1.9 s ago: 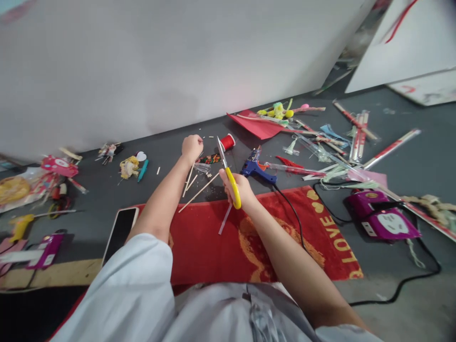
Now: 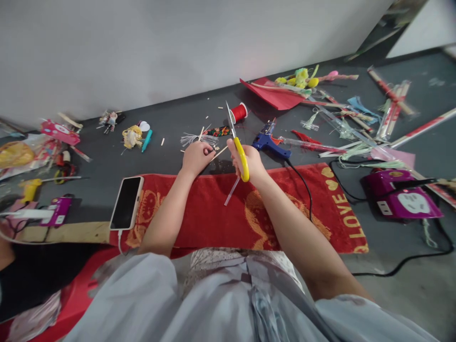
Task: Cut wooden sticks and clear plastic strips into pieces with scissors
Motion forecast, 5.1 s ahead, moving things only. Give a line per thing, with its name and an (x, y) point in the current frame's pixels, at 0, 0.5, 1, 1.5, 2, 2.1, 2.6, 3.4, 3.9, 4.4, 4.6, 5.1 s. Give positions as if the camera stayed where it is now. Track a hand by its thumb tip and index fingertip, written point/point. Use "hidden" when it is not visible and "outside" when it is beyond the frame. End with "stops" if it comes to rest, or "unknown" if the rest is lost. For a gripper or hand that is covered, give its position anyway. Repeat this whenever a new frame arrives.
yellow-handled scissors: (237, 142) (238, 141) (238, 141) (238, 140) (237, 140) (237, 140) (237, 140) (237, 140) (237, 140) (239, 139) (239, 139) (225, 151)
short wooden stick: (199, 153) (199, 153) (199, 153) (199, 153) (199, 153) (199, 153) (199, 153) (199, 153) (199, 153) (199, 153) (201, 148) (197, 141)
left hand: (214, 152)/(212, 152) (208, 149)/(210, 150) (208, 151)/(213, 150) (206, 150)/(214, 144) (212, 150)/(214, 150) (212, 150)/(213, 151) (213, 150)/(214, 151) (207, 149)/(208, 152) (199, 153)/(199, 156) (199, 155)/(197, 158) (197, 153)/(196, 156) (192, 144)/(192, 143)
right hand: (226, 140)/(231, 157) (227, 140)/(234, 157) (228, 138)/(234, 157) (226, 139)/(233, 156) (226, 139)/(234, 158) (227, 139)/(234, 158) (227, 140)/(232, 156) (227, 139)/(233, 156) (227, 140)/(232, 157) (227, 139)/(234, 156) (228, 139)/(233, 156) (213, 155)/(231, 167)

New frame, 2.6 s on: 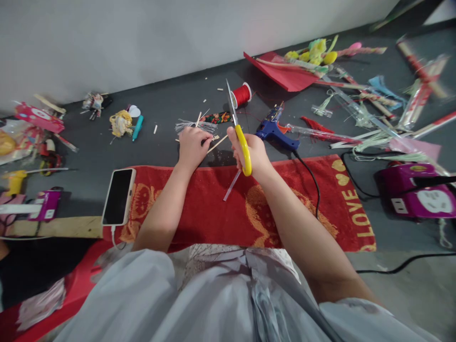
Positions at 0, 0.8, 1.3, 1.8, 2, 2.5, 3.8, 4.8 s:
yellow-handled scissors: (239, 128) (239, 128) (238, 128) (241, 127) (241, 127) (225, 141) (220, 154) (258, 118)
short wooden stick: (197, 141) (197, 141) (197, 141) (197, 141) (196, 137) (190, 129) (179, 148) hidden
left hand: (211, 139)/(212, 140) (204, 138)/(205, 141) (195, 143)/(195, 146) (195, 145)/(193, 149) (193, 142)/(192, 146) (187, 133)/(186, 131) (189, 144)/(191, 138) (199, 150)/(199, 155)
right hand: (226, 127)/(232, 147) (227, 126)/(233, 147) (227, 128)/(233, 148) (227, 127)/(235, 146) (228, 127)/(234, 146) (211, 146)/(232, 159) (207, 159)/(231, 165) (248, 109)/(237, 140)

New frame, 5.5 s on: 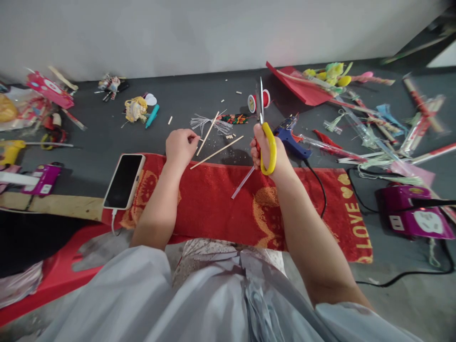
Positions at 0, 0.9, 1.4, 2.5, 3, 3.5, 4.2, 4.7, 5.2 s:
yellow-handled scissors: (263, 127) (260, 129) (261, 128) (244, 141) (244, 141) (239, 151) (231, 156) stops
long wooden stick: (208, 133) (209, 132) (207, 124) (213, 120) (211, 122) (205, 132) (204, 135) (203, 132) (197, 136)
left hand: (198, 137)/(197, 140) (200, 142)/(204, 134) (201, 137)/(203, 142) (201, 132)/(207, 134) (200, 132)/(208, 133) (202, 136)/(207, 137) (210, 134)/(212, 137) (209, 133)/(212, 138) (206, 132)/(210, 134)
right hand: (252, 121)/(253, 144) (249, 125)/(250, 146) (249, 124)/(252, 144) (231, 144)/(249, 158) (231, 143)/(248, 157) (226, 152)/(245, 167) (220, 159)/(239, 167) stops

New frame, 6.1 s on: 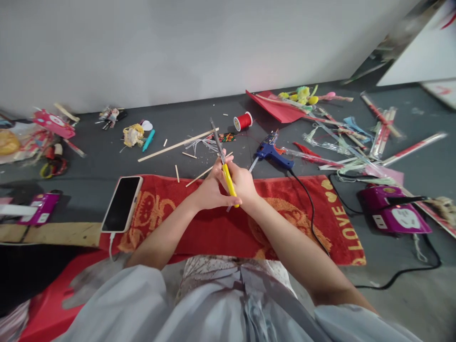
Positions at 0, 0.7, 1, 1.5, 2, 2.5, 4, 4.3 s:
long wooden stick: (178, 144) (185, 148) (193, 151) (199, 151) (203, 152) stops
left hand: (241, 205)/(237, 159) (235, 191)/(226, 153) (196, 153)/(197, 151) (198, 155)/(203, 153) (201, 156)/(206, 155) stops
right hand: (214, 170)/(220, 172) (217, 167)/(226, 173) (217, 168)/(231, 173) (214, 173)/(228, 171) (214, 172)/(228, 172) (213, 173)/(231, 176) stops

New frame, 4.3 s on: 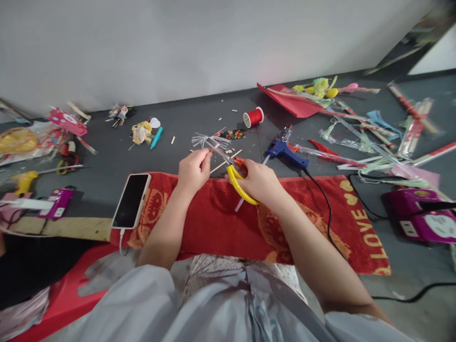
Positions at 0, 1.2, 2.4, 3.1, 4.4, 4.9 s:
long wooden stick: (212, 150) (211, 150) (212, 154) (210, 159) (214, 152) (212, 153)
left hand: (210, 154)/(214, 154) (210, 152)/(214, 157) (212, 154)/(216, 163) (213, 157)/(218, 165) (214, 154)/(216, 158) (216, 154)/(217, 162)

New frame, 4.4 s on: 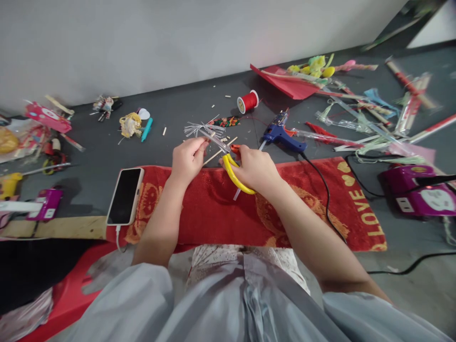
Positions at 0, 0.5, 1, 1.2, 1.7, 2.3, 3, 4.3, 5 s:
left hand: (207, 142)/(209, 146) (208, 141)/(211, 151) (211, 142)/(213, 153) (212, 142)/(213, 152) (212, 142)/(213, 152) (209, 142)/(214, 153) (212, 142)/(214, 155) (214, 144)/(213, 161) (216, 144)/(213, 158)

